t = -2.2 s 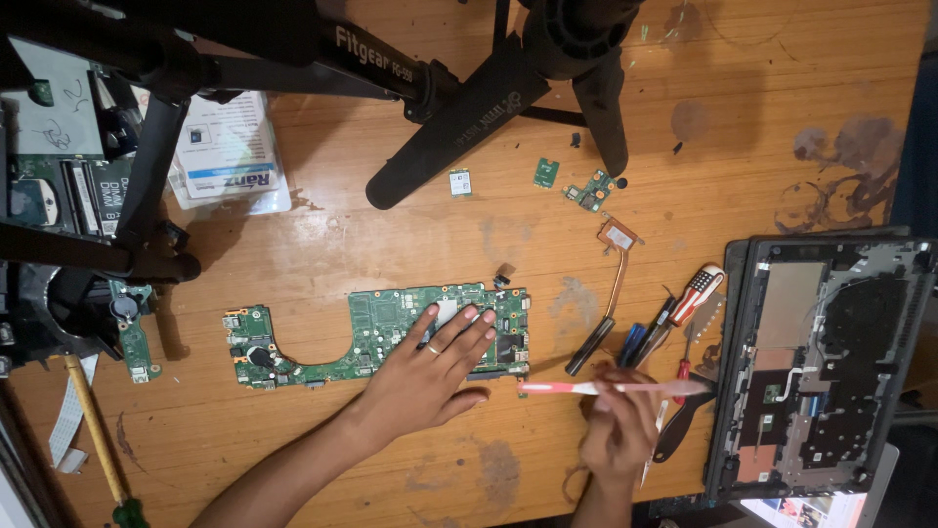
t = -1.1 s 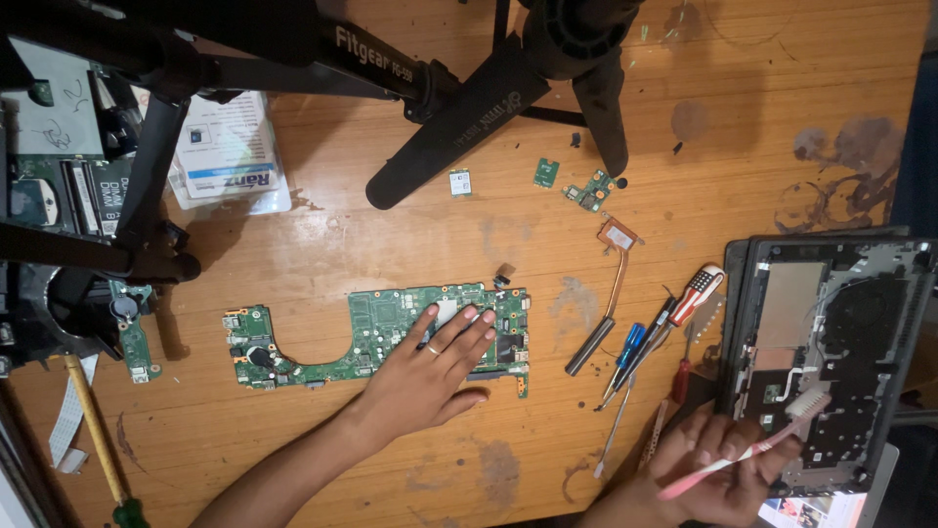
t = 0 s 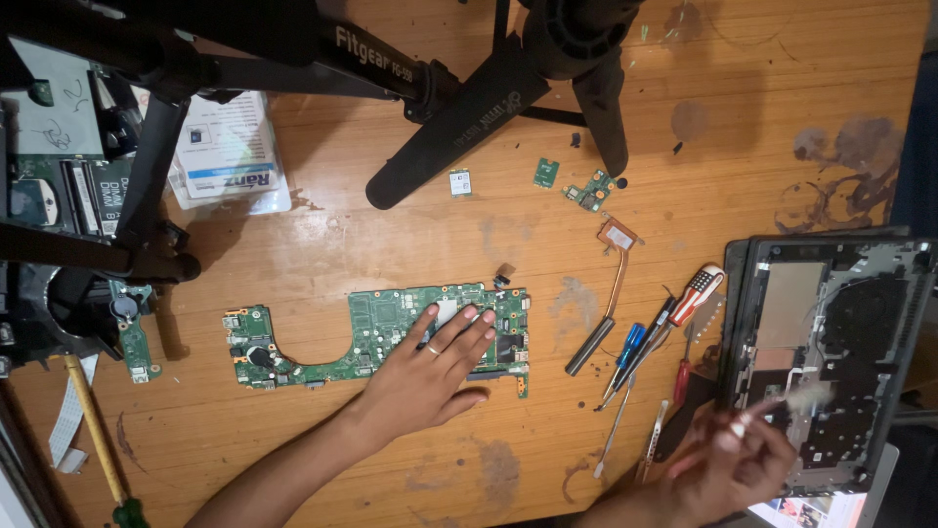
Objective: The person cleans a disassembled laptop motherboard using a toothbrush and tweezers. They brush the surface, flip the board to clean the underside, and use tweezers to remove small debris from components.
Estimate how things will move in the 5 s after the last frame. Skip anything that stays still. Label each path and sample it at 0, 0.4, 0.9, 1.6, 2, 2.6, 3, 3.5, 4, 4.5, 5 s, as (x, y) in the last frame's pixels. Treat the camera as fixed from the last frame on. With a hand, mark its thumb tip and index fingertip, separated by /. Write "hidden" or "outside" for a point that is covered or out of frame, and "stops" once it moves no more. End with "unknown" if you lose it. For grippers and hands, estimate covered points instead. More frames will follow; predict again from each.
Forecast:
pink and white toothbrush: (750, 421) (682, 418) (638, 415) stops
metal tweezers: (654, 439) (654, 439) (654, 439) (701, 485) (602, 440) (547, 382) (545, 381) (543, 384) (542, 387) (546, 389) (575, 400)
left hand: (485, 399)/(485, 333) (485, 398)/(485, 333) (485, 399)/(485, 332) (485, 400)/(485, 332) (485, 400)/(485, 334) (486, 399)/(486, 333) (487, 400)/(487, 334) (487, 399)/(485, 333) (486, 399)/(485, 332) (486, 398)/(485, 332) (463, 391)/(467, 307)
right hand: (724, 429)/(739, 428) (667, 424)/(684, 421) (674, 461)/(680, 467) (688, 478)/(685, 479) (595, 444)/(598, 431) (530, 359)/(543, 376) (528, 359)/(539, 374) (526, 362)/(534, 373) (526, 365)/(533, 376) (531, 367)/(539, 380) (568, 380)/(574, 390)

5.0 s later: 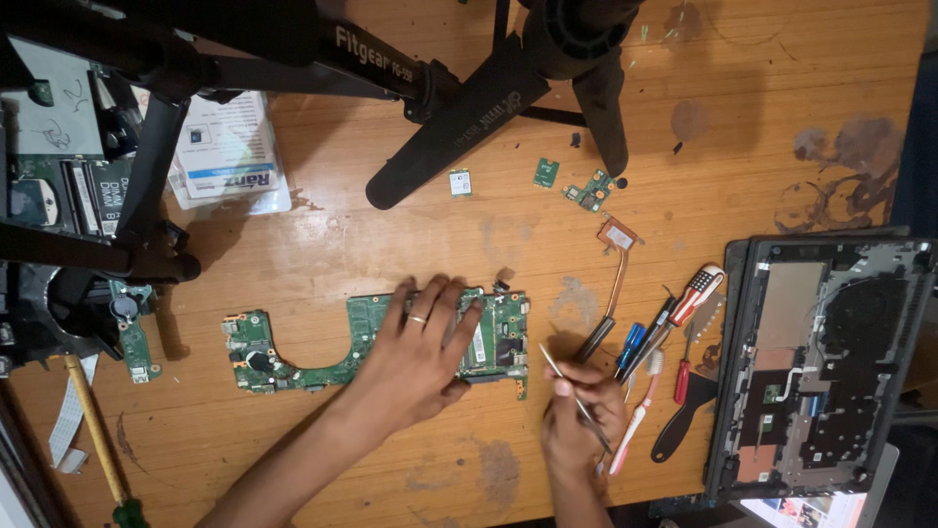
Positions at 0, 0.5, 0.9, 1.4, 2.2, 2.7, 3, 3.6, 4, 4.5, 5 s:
green laptop motherboard: (372, 337) (400, 378) (356, 387) (353, 393) (356, 398) (359, 400) stops
metal tweezers: (576, 399) (541, 459) (461, 460) (451, 462) stops
left hand: (463, 390)/(468, 306) (441, 443)/(384, 344) (408, 451)/(328, 360) (404, 452)/(324, 366) (413, 450)/(333, 369) stops
right hand: (568, 379)/(574, 390) (520, 461)/(550, 459) (443, 458)/(490, 464) (437, 465)/(481, 471) (446, 457)/(494, 477) (451, 459)/(493, 478) (452, 454)/(492, 478) (454, 462)/(495, 485) (452, 465)/(489, 488) (448, 474)/(484, 492) (451, 479)/(493, 491)

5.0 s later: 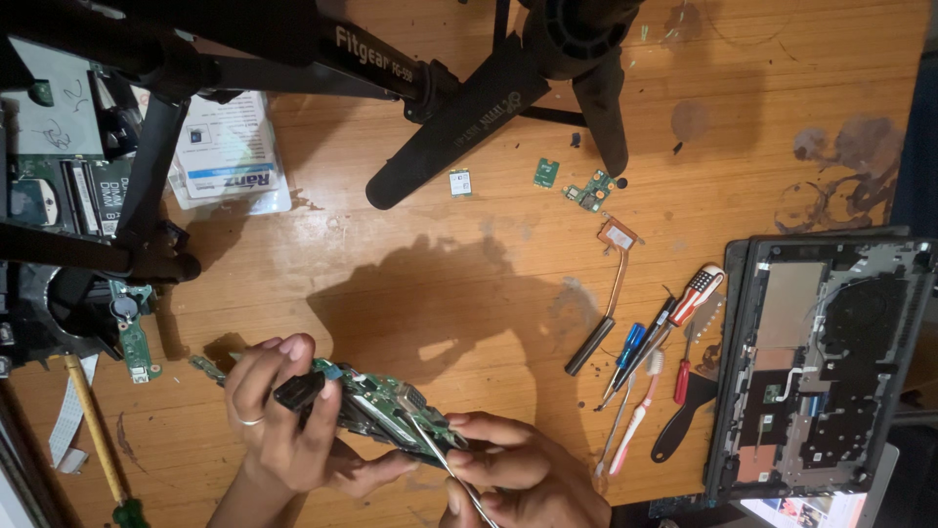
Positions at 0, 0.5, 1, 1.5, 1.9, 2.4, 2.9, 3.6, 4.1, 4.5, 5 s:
right hand: (450, 479)/(493, 492) (450, 488)/(495, 489) (450, 493)/(488, 488) (455, 494)/(488, 491) (458, 498)/(491, 493) (455, 488)/(496, 496) (468, 490)/(480, 491) (468, 487)/(488, 488) (478, 498)/(492, 494) (475, 496)/(495, 494) (466, 501)/(507, 500)

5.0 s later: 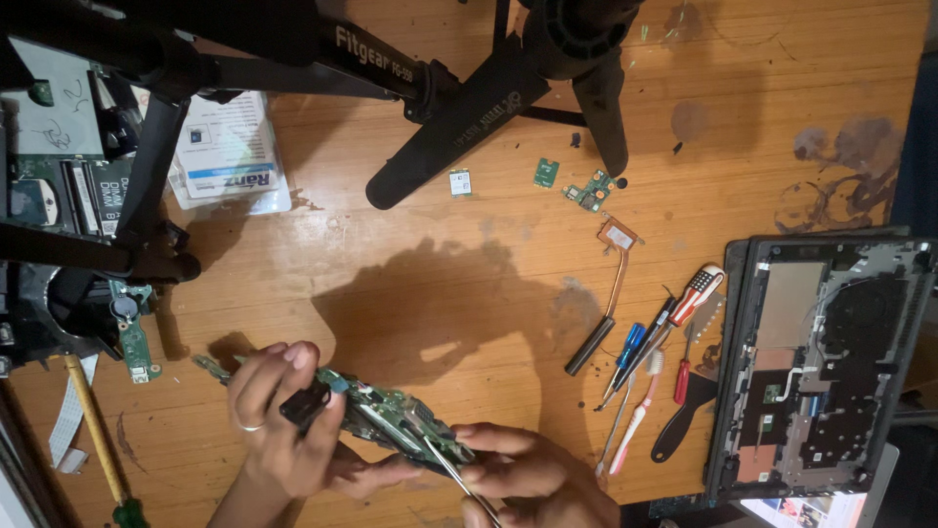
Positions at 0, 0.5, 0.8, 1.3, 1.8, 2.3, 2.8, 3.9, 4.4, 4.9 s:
green laptop motherboard: (366, 414) (369, 430) (369, 432) (365, 429) (367, 415) (359, 391) (378, 418) (367, 385) (361, 386) (361, 390)
metal tweezers: (459, 475) (476, 503) (506, 515) (553, 507) (531, 444) (577, 358) (557, 333) (495, 325) (474, 339) (476, 345)
left hand: (418, 467)/(341, 383) (423, 467)/(356, 415) (437, 490)/(359, 427) (436, 479)/(355, 413) (442, 472)/(371, 403) (479, 484)/(499, 479) (442, 469)/(349, 376) (427, 409)/(354, 309) (404, 405)/(331, 304) (385, 427)/(345, 311)
right hand: (466, 502)/(508, 501) outside outside/(547, 516) (519, 502)/(516, 481) (531, 464)/(524, 439) (556, 335)/(576, 339) (515, 306)/(530, 309) (475, 317)/(497, 317) (454, 325)/(477, 333) (455, 327)/(481, 337)

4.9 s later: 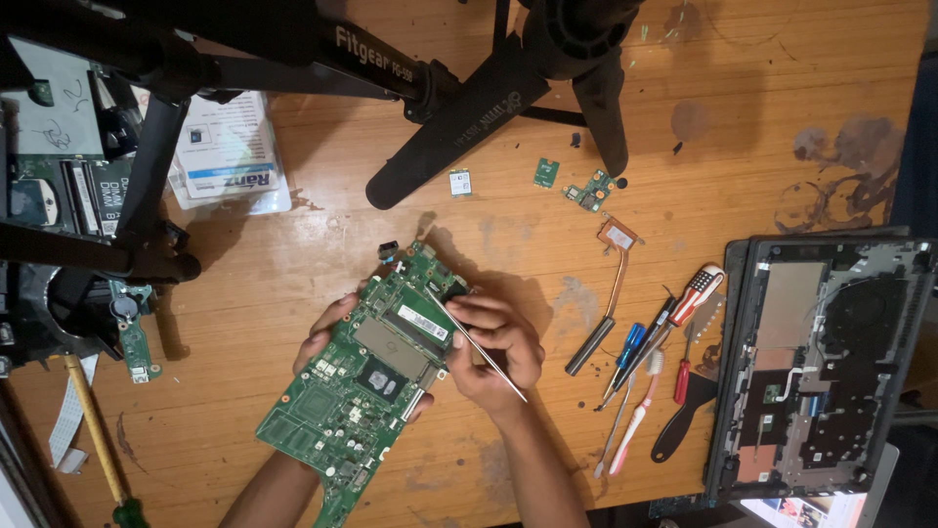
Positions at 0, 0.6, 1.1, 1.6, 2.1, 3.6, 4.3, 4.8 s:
left hand: (385, 427)/(345, 312) (377, 423)/(349, 309) (368, 413)/(351, 307) (337, 377)/(352, 301) (321, 343)/(353, 298) (406, 442)/(353, 325) (364, 440)/(349, 317) (358, 422)/(345, 311)

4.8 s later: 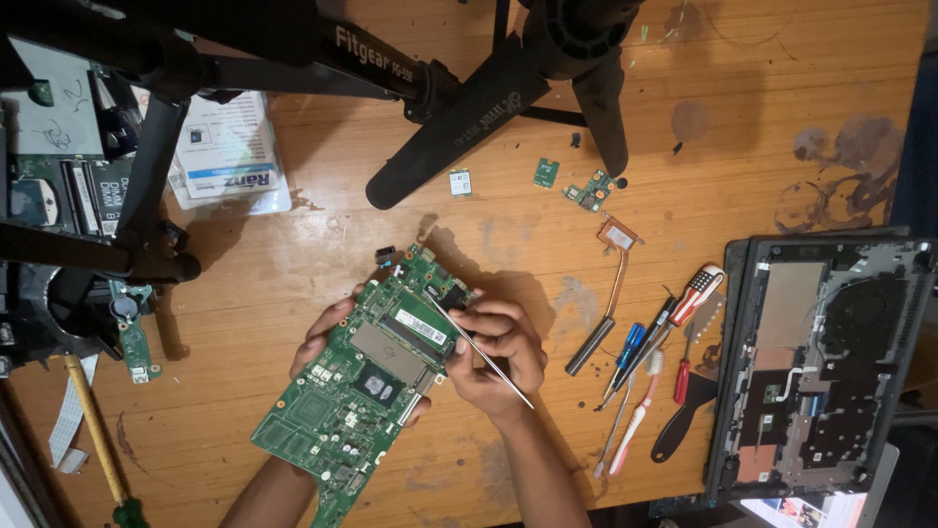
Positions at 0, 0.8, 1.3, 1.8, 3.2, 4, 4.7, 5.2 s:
green laptop motherboard: (358, 395) (293, 388) (300, 384) (285, 366) (328, 337) (322, 359) (329, 366) (327, 374)
pink and white toothbrush: (638, 415) (638, 415) (638, 415) (638, 415) (628, 457) (372, 364) (362, 374) (353, 374)
metal tweezers: (479, 351) (572, 361) (622, 388) (527, 383) (525, 360) stops
left hand: (358, 423)/(345, 311) (362, 451)/(363, 310) (382, 421)/(343, 308) (348, 412)/(306, 299) (392, 366)/(377, 300) (400, 366)/(404, 330) (404, 374)/(403, 328) (404, 375)/(410, 347)
right hand: (457, 334)/(487, 347) (572, 361)/(571, 353) (618, 406)/(635, 393) (518, 382)/(519, 366) (607, 450)/(613, 436) (403, 382)/(393, 352) (401, 383)/(387, 366) (380, 400)/(359, 378)

